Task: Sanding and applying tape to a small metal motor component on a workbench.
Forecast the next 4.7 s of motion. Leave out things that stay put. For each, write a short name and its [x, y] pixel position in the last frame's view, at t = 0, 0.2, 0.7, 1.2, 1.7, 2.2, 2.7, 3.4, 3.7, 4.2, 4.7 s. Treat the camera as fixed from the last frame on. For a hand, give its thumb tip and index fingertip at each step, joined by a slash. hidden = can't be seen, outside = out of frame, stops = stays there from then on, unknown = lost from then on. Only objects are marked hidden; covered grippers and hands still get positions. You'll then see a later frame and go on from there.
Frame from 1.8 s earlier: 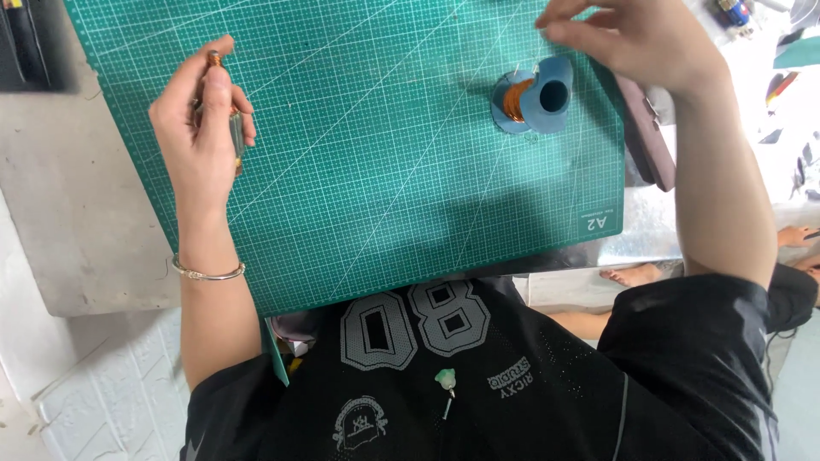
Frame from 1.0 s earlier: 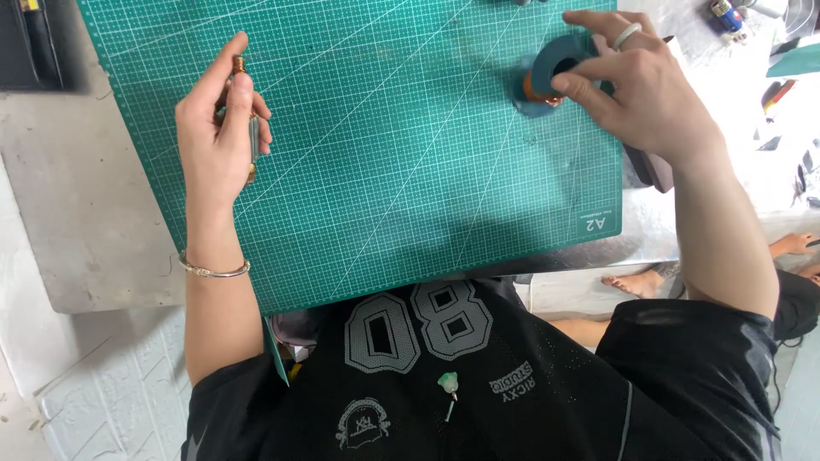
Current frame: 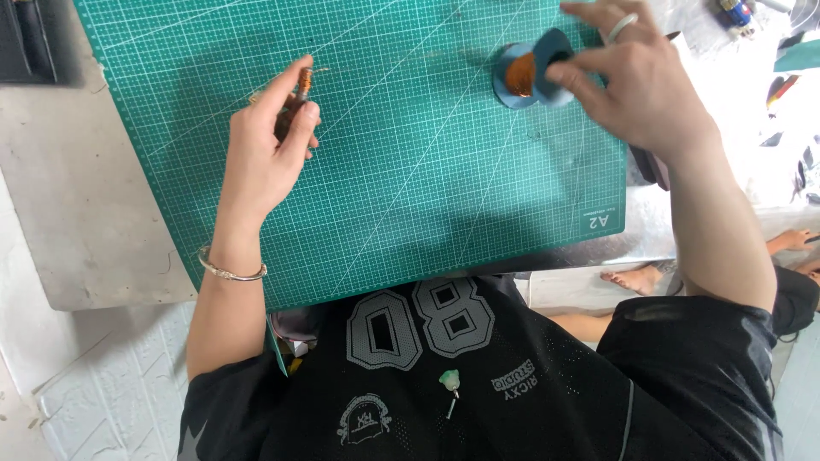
metal motor rotor with copper winding: [290, 113] [301, 117] [313, 128] [319, 145] [320, 153] [329, 160] [327, 161] [320, 158] [321, 159] [324, 165] [325, 166]
blue spool of copper wire: [532, 72] [524, 85] [491, 81] stops
left hand: [314, 105]/[307, 57] [326, 111]/[322, 64] [344, 123]/[344, 89] [355, 136]/[360, 126] [361, 145]/[364, 136] [368, 151]/[372, 137] [366, 152]/[372, 138] [360, 147]/[367, 134] [362, 150]/[367, 136] [365, 155]/[369, 141] [366, 157]/[370, 141]
right hand: [551, 76]/[560, 74] [546, 75]/[542, 69] [484, 90]/[485, 71] [391, 132]/[387, 128] [385, 132]/[381, 130] [385, 132]/[384, 134] [390, 132]/[387, 135] [391, 134]/[388, 134] [390, 141]/[386, 142] [390, 139]/[391, 147] [386, 145]/[395, 147]

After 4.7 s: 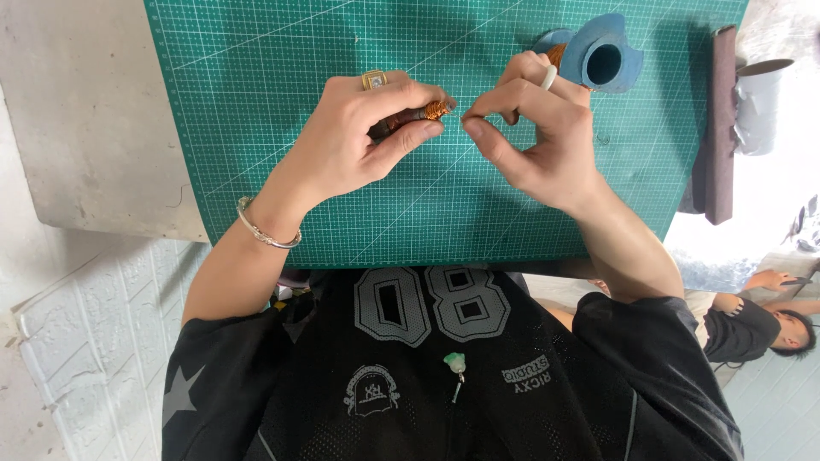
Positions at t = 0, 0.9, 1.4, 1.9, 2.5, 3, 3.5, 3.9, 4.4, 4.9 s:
metal motor rotor with copper winding: [389, 125] [396, 128] [394, 126] [394, 125] [391, 126] [397, 128] [396, 130] [399, 125] [394, 120] [372, 90]
left hand: [441, 127]/[447, 107] [445, 132]/[447, 114] [442, 125]/[447, 108] [443, 125]/[448, 110] [442, 127]/[449, 108] [446, 130]/[452, 111] [447, 132]/[454, 113] [447, 123]/[453, 100] [443, 120]/[446, 94] [418, 90]/[414, 74]
right hand: [467, 118]/[475, 121] [478, 111]/[470, 115] [476, 105]/[472, 102] [477, 108]/[476, 113] [470, 124]/[473, 128] [460, 120]/[479, 123] [457, 124]/[463, 123] [477, 103]/[477, 101] [467, 87]/[471, 85] [475, 124]/[480, 127]

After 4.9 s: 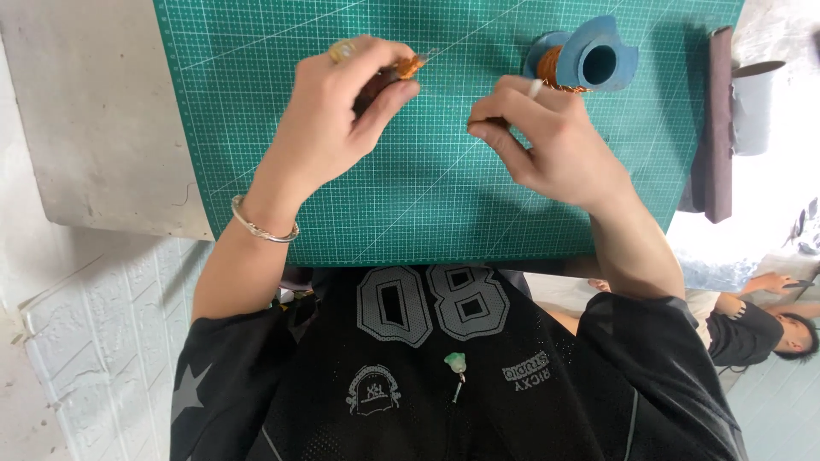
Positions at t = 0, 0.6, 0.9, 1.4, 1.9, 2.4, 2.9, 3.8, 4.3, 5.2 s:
metal motor rotor with copper winding: [374, 88] [410, 139] [401, 116] [321, 47] [294, 28] [278, 19] [346, 55] [364, 72] [376, 90] [307, 87]
blue spool of copper wire: [580, 60] [580, 60] [597, 70] [597, 69] [622, 82] [612, 73] [633, 47] stops
left hand: [419, 88]/[416, 73] [449, 144]/[440, 142] [444, 118]/[429, 109] [371, 23]/[346, 39] outside/[324, 25] outside [386, 33]/[395, 21] [388, 54]/[417, 12] [406, 92]/[415, 29] [355, 104]/[345, 111]
right hand: [476, 122]/[480, 125] [564, 143]/[559, 143] [629, 99]/[623, 84] [623, 83]/[618, 69] [674, 57]/[674, 83] [639, 88]/[648, 75] [620, 96]/[627, 75] [517, 84]/[530, 25] [481, 65]/[484, 82] outside

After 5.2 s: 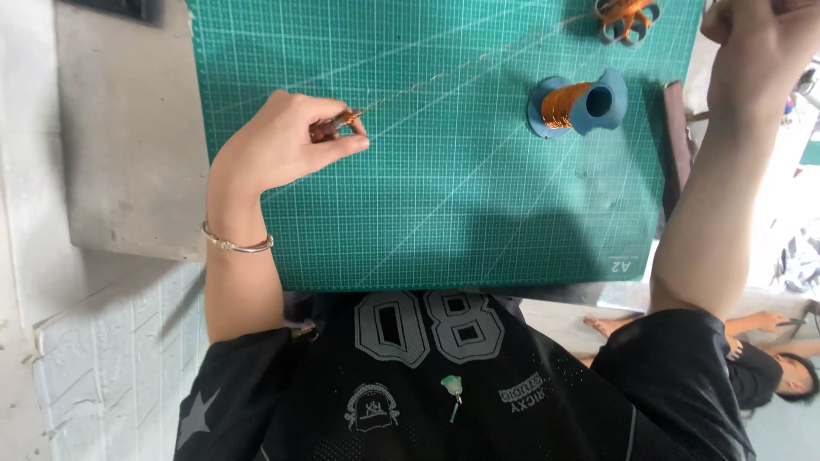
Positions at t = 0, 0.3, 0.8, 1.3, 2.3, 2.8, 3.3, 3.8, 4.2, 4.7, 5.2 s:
metal motor rotor with copper winding: [320, 131] [247, 101] [200, 85] [108, 88] [149, 91] [161, 90] stops
blue spool of copper wire: [577, 105] [577, 105] [577, 105] [577, 105] [577, 105] [577, 105] [577, 105] [577, 105] [615, 100] [609, 99] [624, 101]
left hand: [361, 144]/[352, 151] [298, 95]/[302, 117] [162, 6]/outside outside/[0, 15] [61, 42]/[100, 62] [52, 35]/[88, 7] [43, 35]/[85, 10] [37, 32]/[87, 3] [42, 31]/[94, 3] [35, 35]/[85, 4] [39, 35]/[96, 4]
right hand: outside/[752, 20] outside outside [688, 35]/[687, 33] [613, 140]/[597, 157] [659, 51]/[667, 59] [574, 59]/[576, 76] [592, 127]/[582, 126] [609, 146]/[597, 133] [613, 112]/[617, 101] [628, 106]/[635, 119]

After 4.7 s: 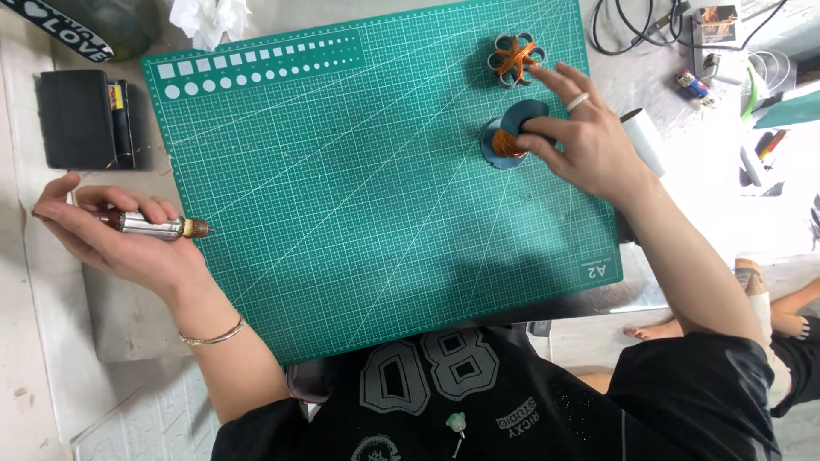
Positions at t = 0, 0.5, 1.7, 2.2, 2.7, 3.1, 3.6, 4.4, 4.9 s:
metal motor rotor with copper winding: [145, 224] [145, 224] [232, 207] [162, 212] [184, 210] [235, 194] [246, 189] [239, 185] [278, 188]
blue spool of copper wire: [515, 136] [527, 133] [538, 135] [537, 132] [527, 137] [518, 132] [524, 125] [518, 127] [520, 140]
left hand: [44, 215]/[81, 180] [47, 214]/[88, 178] [181, 160]/[216, 159] [81, 176]/[118, 160] [108, 168]/[149, 158] [230, 154]/[254, 159] [258, 155]/[279, 160] [258, 157]/[275, 173] [302, 171]/[306, 184]
right hand: [522, 144]/[528, 133] [534, 137]/[550, 144] [578, 112]/[579, 107] [549, 110]/[556, 107] [532, 135]/[539, 132] [537, 133]/[537, 130] [563, 105]/[548, 98] [522, 128]/[532, 125] [519, 145]/[537, 146]

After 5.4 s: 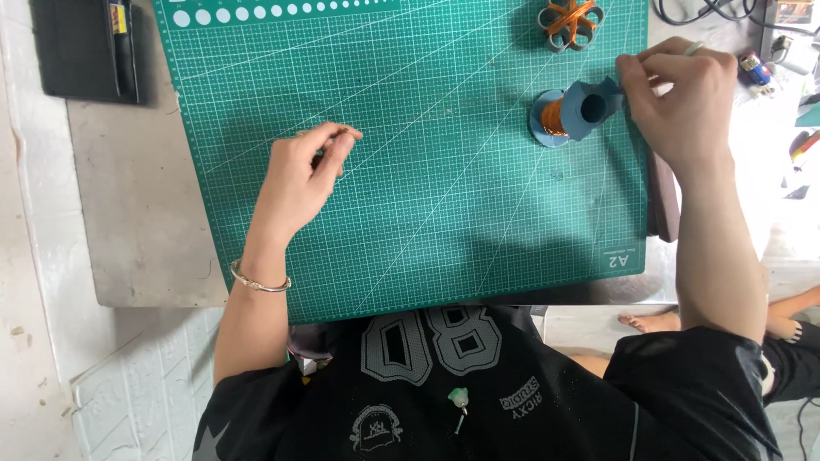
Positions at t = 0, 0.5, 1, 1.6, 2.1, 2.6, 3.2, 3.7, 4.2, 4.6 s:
metal motor rotor with copper winding: [318, 159] [296, 142] [289, 157] [299, 147] [338, 156] [352, 162] [363, 164] [365, 167] [345, 169] [301, 166]
blue spool of copper wire: [573, 113] [560, 123] [513, 130] [515, 124] [506, 134] [476, 138] [455, 146] [427, 157] stops
left hand: [350, 137]/[361, 141] [305, 109]/[329, 110] [279, 101]/[314, 101] [301, 111]/[322, 94] [346, 137]/[363, 113] [361, 151]/[380, 126] [387, 166]/[383, 121] [391, 168]/[392, 163] [374, 167]/[373, 167] [335, 159]/[338, 155]
right hand: [626, 55]/[632, 89] [616, 56]/[573, 97] [602, 97]/[558, 81] [519, 140]/[524, 125] [509, 145]/[511, 136] [490, 158]/[487, 143] [459, 164]/[474, 156] [405, 154]/[402, 137] [430, 103]/[432, 107] [492, 45]/[492, 56]

